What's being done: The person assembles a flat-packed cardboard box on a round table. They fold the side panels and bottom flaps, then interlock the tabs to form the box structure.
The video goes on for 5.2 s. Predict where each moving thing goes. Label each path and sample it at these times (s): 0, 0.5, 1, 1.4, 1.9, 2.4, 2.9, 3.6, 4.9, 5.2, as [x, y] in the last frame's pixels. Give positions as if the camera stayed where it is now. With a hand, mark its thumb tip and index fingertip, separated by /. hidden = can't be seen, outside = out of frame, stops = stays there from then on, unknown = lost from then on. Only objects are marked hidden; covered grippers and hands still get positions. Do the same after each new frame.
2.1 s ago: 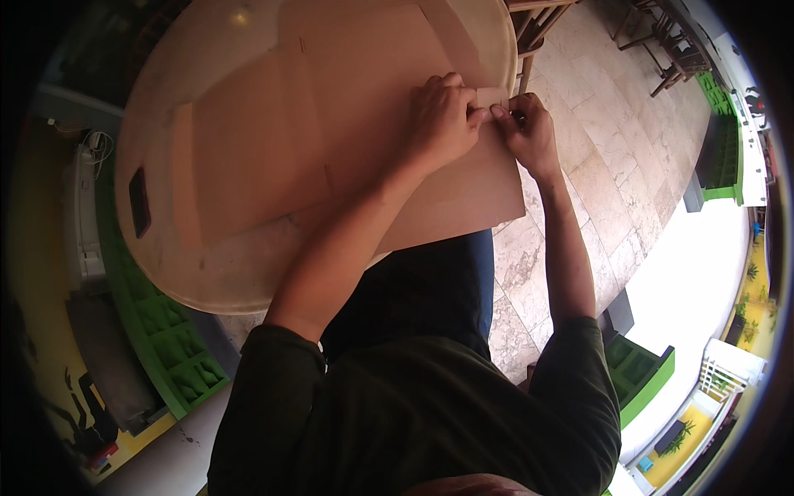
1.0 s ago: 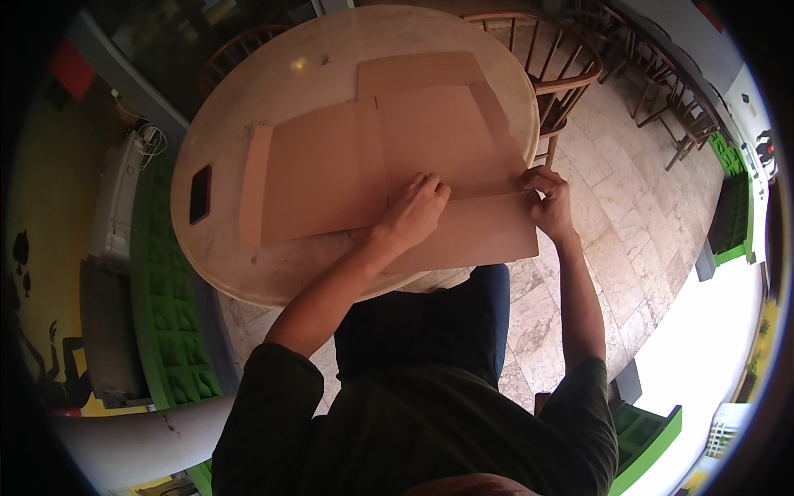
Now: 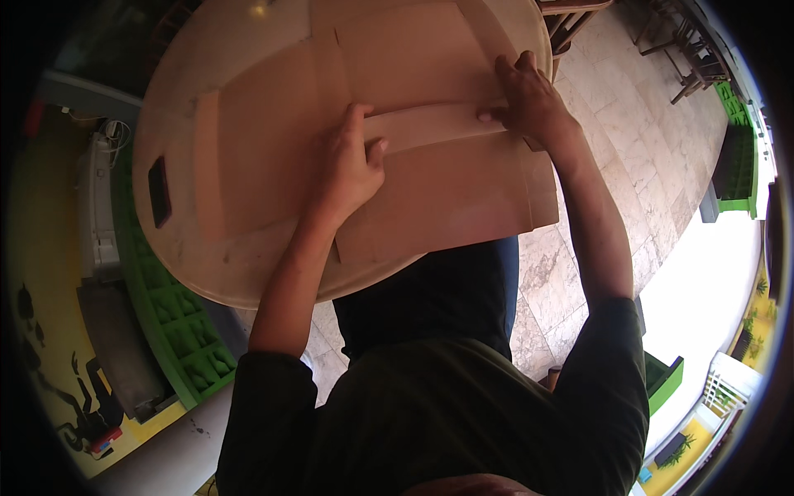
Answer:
brown cardboard box blank: [354, 105] [347, 111] [333, 109] [361, 113] [374, 109] [369, 115] [397, 92] [391, 92] [393, 84] [377, 87]
left hand: [380, 140]/[371, 109] [426, 163]/[425, 136] [392, 157]/[371, 112] [404, 161]/[388, 158] [394, 151]/[393, 134] [401, 175]/[395, 151] [370, 194]/[362, 167] [325, 205]/[318, 206] [362, 199]/[353, 172] [280, 238]/[282, 204]
right hand: [486, 111]/[501, 71] [423, 58]/[431, 34] [426, 125]/[414, 102] [491, 118]/[485, 114] [493, 163]/[483, 149] [471, 165]/[460, 153] [513, 136]/[478, 100] [426, 154]/[427, 138] [326, 129]/[326, 110] [363, 155]/[363, 147]

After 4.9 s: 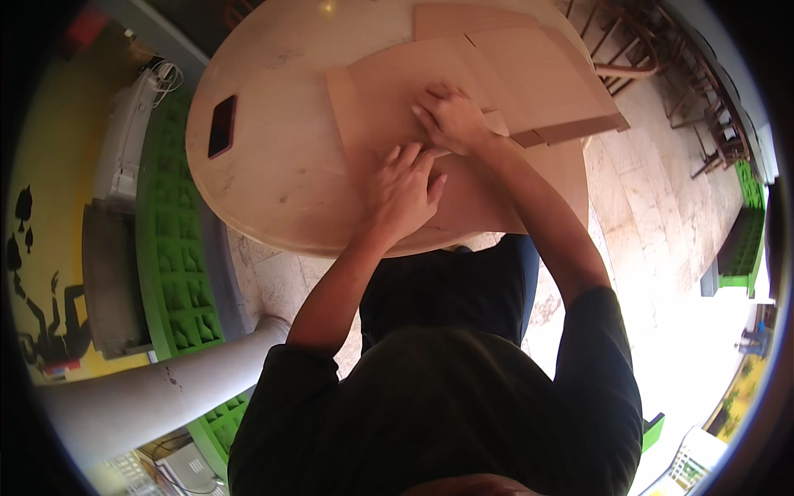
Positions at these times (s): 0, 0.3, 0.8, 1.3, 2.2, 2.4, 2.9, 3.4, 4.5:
brown cardboard box blank: [484, 93] [473, 91] [471, 93] [480, 93] outside outside [448, 96] [458, 130] [459, 132]
left hand: [436, 176]/[434, 152] [349, 192]/[365, 160] [367, 156]/[370, 166] [366, 156]/[362, 155] [425, 5]/outside outside [381, 123]/[400, 106] [403, 177]/[439, 143] [500, 202]/[510, 182]
right hand: [416, 113]/[420, 98] [445, 141]/[447, 135] [450, 151]/[454, 151] [444, 164]/[440, 154] unknown

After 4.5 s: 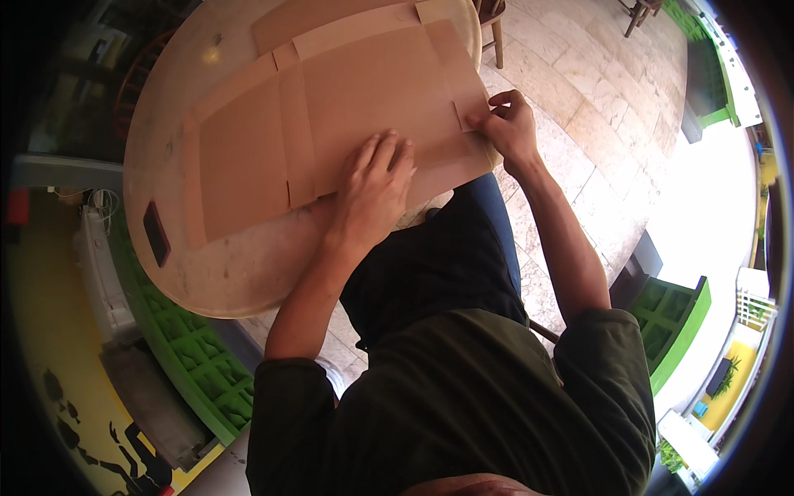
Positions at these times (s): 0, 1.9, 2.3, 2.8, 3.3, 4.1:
brown cardboard box blank: [335, 124] [323, 121] [319, 136] [303, 124] [312, 109] [324, 107]
left hand: [409, 170]/[409, 144] [376, 157]/[372, 121] [405, 171]/[391, 136] [313, 168]/[293, 134] [335, 157]/[328, 150] [351, 168]/[345, 150]
right hand: [470, 116]/[492, 100] [437, 131]/[444, 84] [362, 91]/[367, 71] [338, 117]/[337, 101] [404, 124]/[390, 118] [394, 147]/[392, 131]

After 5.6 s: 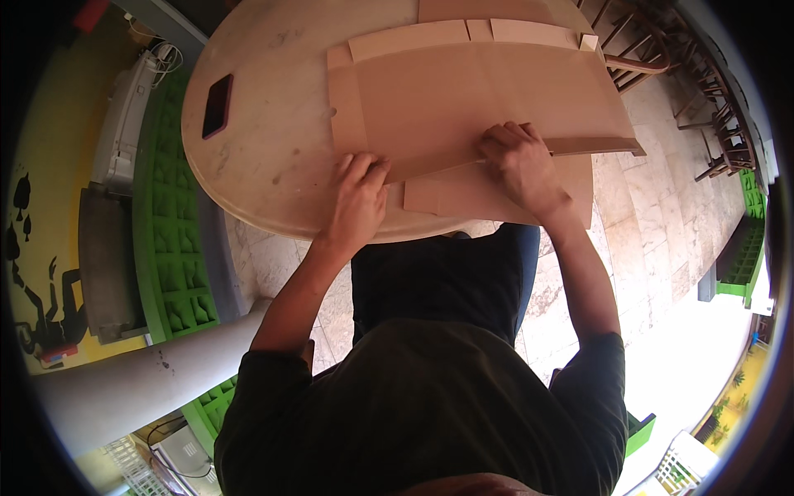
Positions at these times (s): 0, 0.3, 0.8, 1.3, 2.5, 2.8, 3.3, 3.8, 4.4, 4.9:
brown cardboard box blank: [478, 93] [475, 80] [475, 92] [480, 87] [484, 94] [490, 91] [497, 93] [525, 77] [503, 90] [501, 96]
left hand: [384, 183]/[387, 161] [379, 153]/[368, 155] [426, 171]/[421, 144] [415, 171]/[414, 141] [349, 153]/[347, 150] [340, 134]/[335, 138] [351, 141]/[351, 92] [331, 9]/outside [471, 24]/outside [475, 223]/[476, 185]
right hand: [488, 158]/[486, 148] [477, 134]/[485, 125] [473, 138]/[486, 89] [443, 143]/[439, 110] [442, 164]/[446, 152] [554, 106]/[566, 85] [616, 113]/[614, 112] [649, 163]/[644, 125] [511, 226]/[508, 206] [533, 219]/[535, 194]

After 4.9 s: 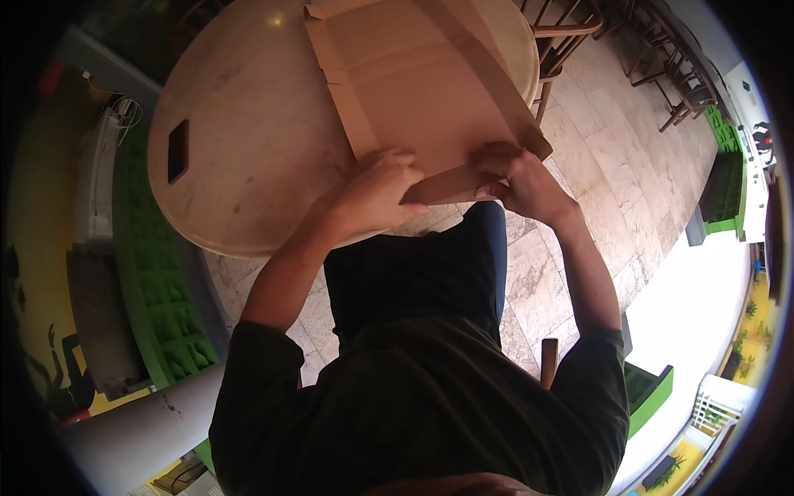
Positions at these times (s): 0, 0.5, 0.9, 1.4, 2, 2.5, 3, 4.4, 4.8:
brown cardboard box blank: [422, 87] [415, 76] [399, 49] outside [422, 120] [430, 114] [424, 104] [439, 86] [440, 87]
brown cardboard box blank: hidden hidden [425, 130] [409, 75] [354, 142] stops
left hand: [421, 210]/[417, 175] [405, 167]/[398, 151] [424, 172]/[409, 143] [404, 177]/[415, 158] [406, 192]/[422, 183] [431, 216]/[442, 215] [442, 209]/[443, 220] [454, 231]/[451, 222] [431, 227]/[437, 228]
right hand: [480, 194]/[476, 170] [460, 162]/[457, 154] [450, 90]/[447, 85] unknown

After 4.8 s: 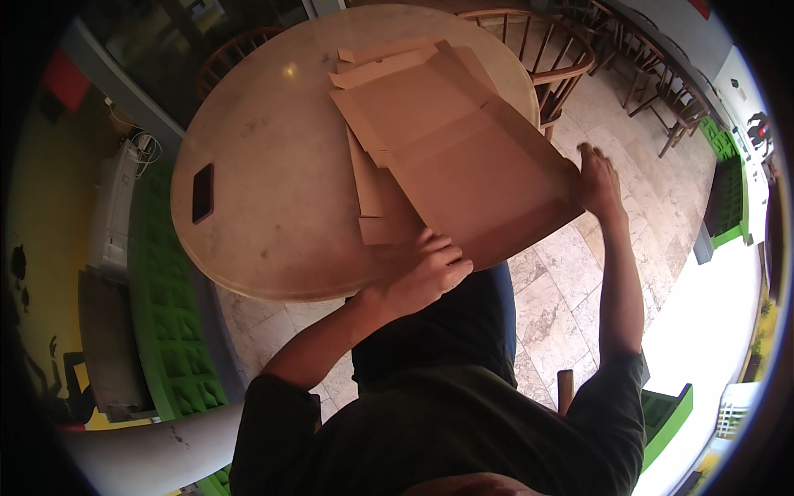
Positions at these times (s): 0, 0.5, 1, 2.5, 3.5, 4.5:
brown cardboard box blank: [453, 143] [458, 129] [453, 135] [459, 134] [455, 142] [426, 161]
left hand: [450, 271]/[454, 273] [403, 234]/[416, 212] [462, 225]/[451, 233] [454, 227]/[457, 226] [468, 251]/[437, 244] [476, 154]/[472, 156]
right hand: [566, 168]/[573, 152] [533, 214]/[515, 214] [483, 235]/[482, 235] [462, 236]/[463, 240] [485, 178]/[483, 188] [488, 170]/[491, 178]

